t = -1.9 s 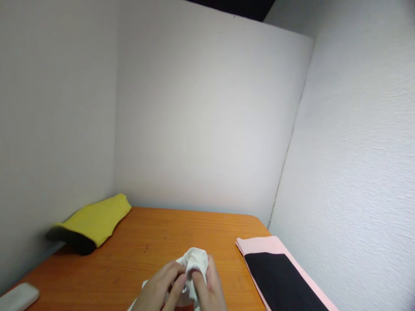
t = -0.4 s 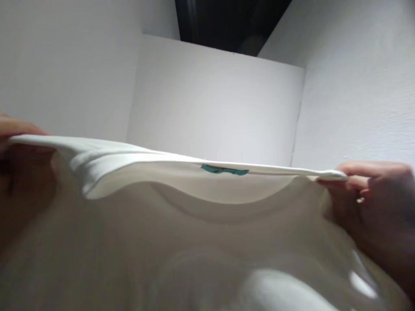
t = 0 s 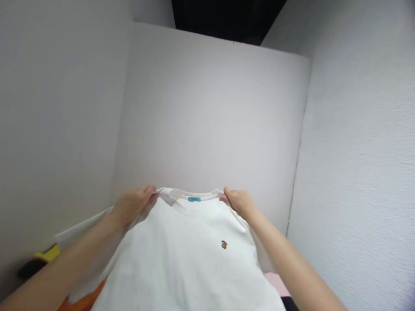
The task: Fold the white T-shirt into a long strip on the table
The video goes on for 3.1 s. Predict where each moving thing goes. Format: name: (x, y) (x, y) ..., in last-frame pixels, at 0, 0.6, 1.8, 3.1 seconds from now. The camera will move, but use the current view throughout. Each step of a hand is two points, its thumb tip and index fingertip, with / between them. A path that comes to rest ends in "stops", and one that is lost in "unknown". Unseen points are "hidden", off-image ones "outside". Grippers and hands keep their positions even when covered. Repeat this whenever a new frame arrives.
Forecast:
white T-shirt: (188, 263) (182, 286) (182, 279) outside
left hand: (153, 199)/(151, 200) (164, 257)/(162, 250) (183, 257)/(185, 245) (161, 308)/(162, 285)
right hand: (223, 199)/(227, 198) (208, 261)/(213, 250) (187, 258)/(190, 242) outside/(192, 285)

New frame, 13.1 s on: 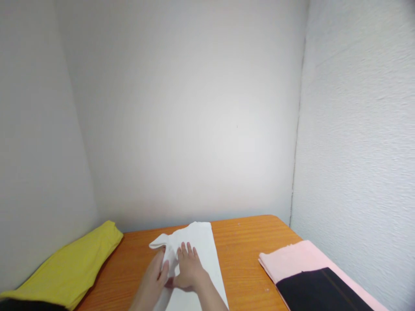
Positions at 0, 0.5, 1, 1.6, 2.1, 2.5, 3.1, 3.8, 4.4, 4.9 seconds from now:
white T-shirt: (191, 289) (193, 288) (190, 296) (187, 302) (188, 297) (192, 299) outside outside outside outside
left hand: (167, 262)/(169, 252) (162, 293)/(169, 273) (155, 295)/(167, 289) (156, 292)/(161, 291) (165, 307)/(177, 279) outside/(180, 283) outside/(179, 285) outside unknown
right hand: (169, 275)/(178, 247) (192, 246)/(195, 240) (198, 249)/(196, 245) (179, 293)/(175, 289) (177, 259)/(176, 247) (175, 263)/(181, 245) (185, 306)/(188, 272) outside unknown

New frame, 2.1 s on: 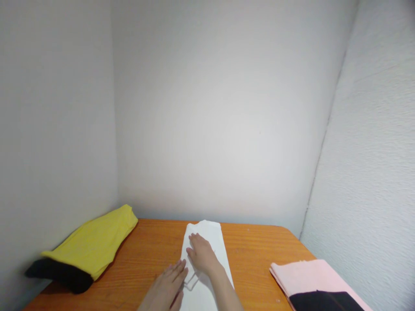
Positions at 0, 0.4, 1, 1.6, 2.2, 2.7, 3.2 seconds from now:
white T-shirt: (200, 289) (202, 292) outside outside outside outside outside
left hand: (178, 295)/(190, 271) (186, 305)/(193, 275) (191, 305)/(192, 276) outside unknown
right hand: (190, 252)/(189, 240) (187, 255)/(193, 239) (198, 297)/(202, 266) outside unknown

